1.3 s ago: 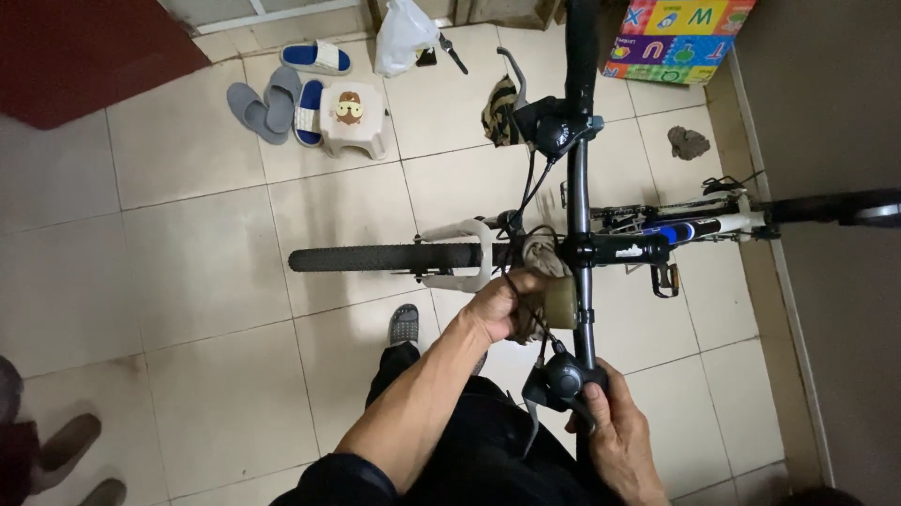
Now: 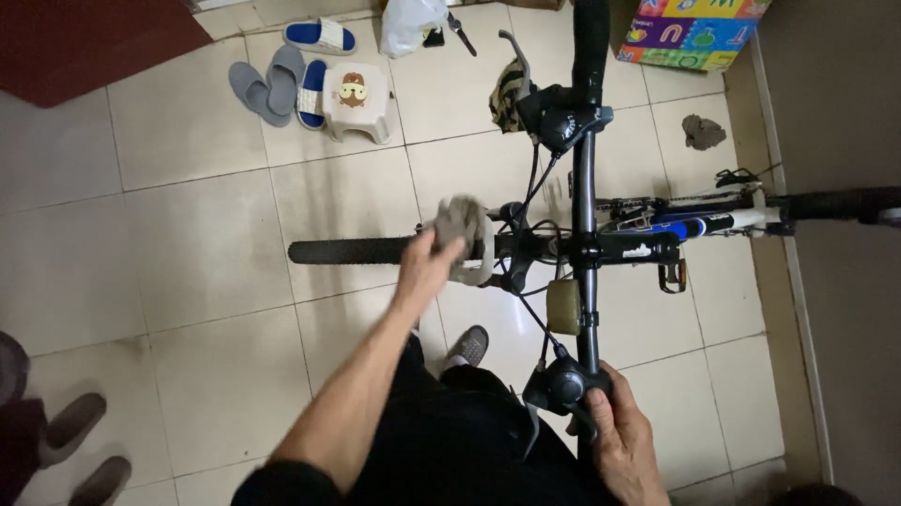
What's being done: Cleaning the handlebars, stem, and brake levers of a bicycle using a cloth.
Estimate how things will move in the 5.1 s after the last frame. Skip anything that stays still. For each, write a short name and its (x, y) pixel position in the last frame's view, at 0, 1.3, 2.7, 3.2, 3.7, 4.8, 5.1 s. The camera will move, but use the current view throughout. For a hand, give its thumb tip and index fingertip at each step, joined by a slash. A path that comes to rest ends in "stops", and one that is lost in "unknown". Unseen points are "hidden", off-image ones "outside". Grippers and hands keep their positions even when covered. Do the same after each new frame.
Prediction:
grey-brown cleaning cloth: (460, 228) (542, 215) (474, 238) (502, 246) (517, 249) (511, 361) (529, 336)
left hand: (462, 246)/(459, 234) (542, 226)/(537, 230) (473, 233)/(475, 244) (505, 250)/(510, 254) (500, 222)/(507, 237) (522, 374)/(537, 351) (549, 344)/(548, 341)

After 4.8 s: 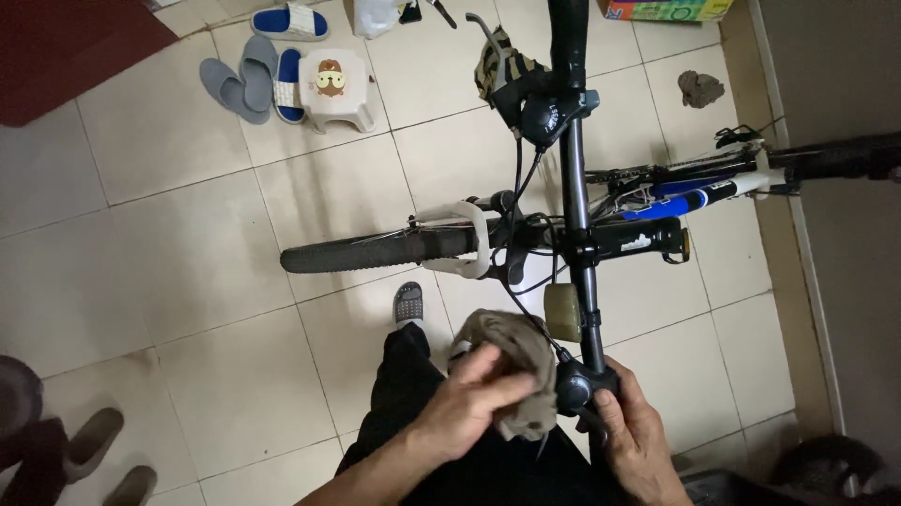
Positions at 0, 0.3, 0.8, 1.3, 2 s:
grey-brown cleaning cloth: (512, 365) (529, 337) (499, 297) (512, 321) (483, 272)
left hand: (524, 380)/(539, 352) (550, 345)/(550, 341) (503, 267)/(504, 262) (519, 301)/(523, 303) (490, 275)/(498, 279)

